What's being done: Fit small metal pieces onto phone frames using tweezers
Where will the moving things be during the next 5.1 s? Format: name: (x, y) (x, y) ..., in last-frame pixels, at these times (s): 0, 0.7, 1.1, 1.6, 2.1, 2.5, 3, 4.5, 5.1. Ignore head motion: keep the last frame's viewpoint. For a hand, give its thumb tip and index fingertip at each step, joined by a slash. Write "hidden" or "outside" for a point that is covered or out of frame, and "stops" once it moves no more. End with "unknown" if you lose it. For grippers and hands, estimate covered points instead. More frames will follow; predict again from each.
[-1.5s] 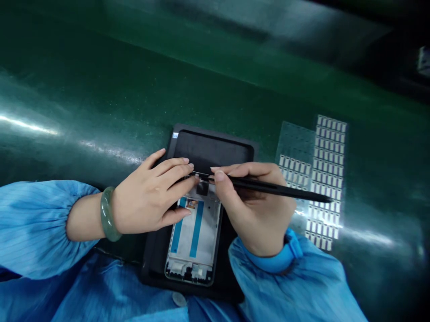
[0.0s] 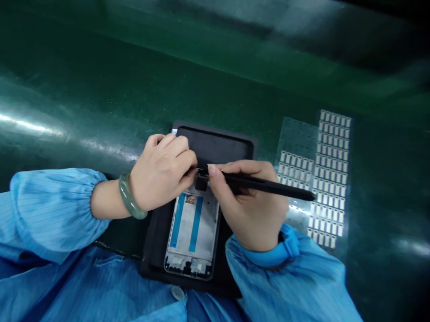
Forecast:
black tweezers: (259, 184) (258, 181) (256, 176) (251, 169) (249, 176) (251, 175) (245, 186) (274, 168) (247, 170)
phone frame with blue strips: (193, 224) (195, 220) (194, 220) (194, 220) (193, 220) (193, 223) (191, 221) (191, 228) (191, 232)
left hand: (195, 164)/(190, 168) (190, 180)/(190, 167) (196, 187)/(190, 168) (196, 186)/(190, 168) (195, 184)/(191, 169) (194, 183)/(190, 167) stops
right hand: (210, 168)/(221, 171) (212, 169)/(222, 166) (210, 166)/(219, 165) (208, 164)/(217, 162) (206, 169)/(215, 165) (206, 169)/(214, 165) (202, 174)/(209, 171) (211, 162)/(220, 160) (211, 163)/(217, 163)

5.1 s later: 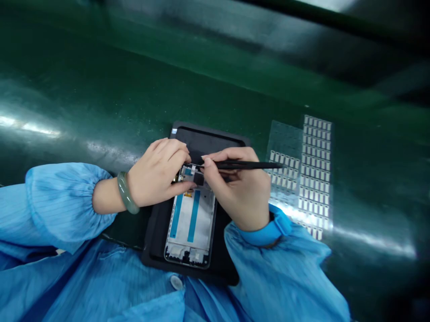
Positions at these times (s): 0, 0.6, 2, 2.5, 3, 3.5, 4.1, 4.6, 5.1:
black tweezers: (241, 165) (255, 171) outside (415, 290) (339, 216) (312, 193) (323, 197) (355, 212) (346, 211)
black plastic tray: (197, 203) (195, 201) (197, 154) (208, 13) outside stops
phone frame with blue strips: (191, 216) (193, 203) (199, 170) outside outside stops
small metal piece: hidden hidden hidden hidden hidden (267, 191) (267, 191) (297, 203) (274, 194)
left hand: (191, 179)/(188, 163) (210, 294)/(220, 244) (197, 179)/(195, 174) (194, 45)/(175, 47) (232, 204)/(251, 199) (238, 209)/(250, 199) (237, 208)/(251, 199) (236, 209)/(252, 201) (269, 203)/(265, 197)
right hand: (209, 160)/(214, 160) (218, 165)/(228, 167) (371, 249)/(395, 258) (368, 249)/(371, 249) (328, 202)/(317, 202) (292, 180)/(288, 184) (304, 182)/(298, 185) (344, 198)/(325, 199) (326, 198)/(312, 199)

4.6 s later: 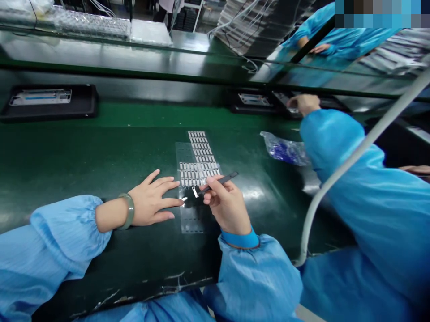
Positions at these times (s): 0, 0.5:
small metal piece: (195, 191) (180, 191)
left hand: (173, 215)/(182, 203) (177, 200)/(178, 196)
right hand: (206, 177)/(209, 181) (196, 181)/(199, 185)

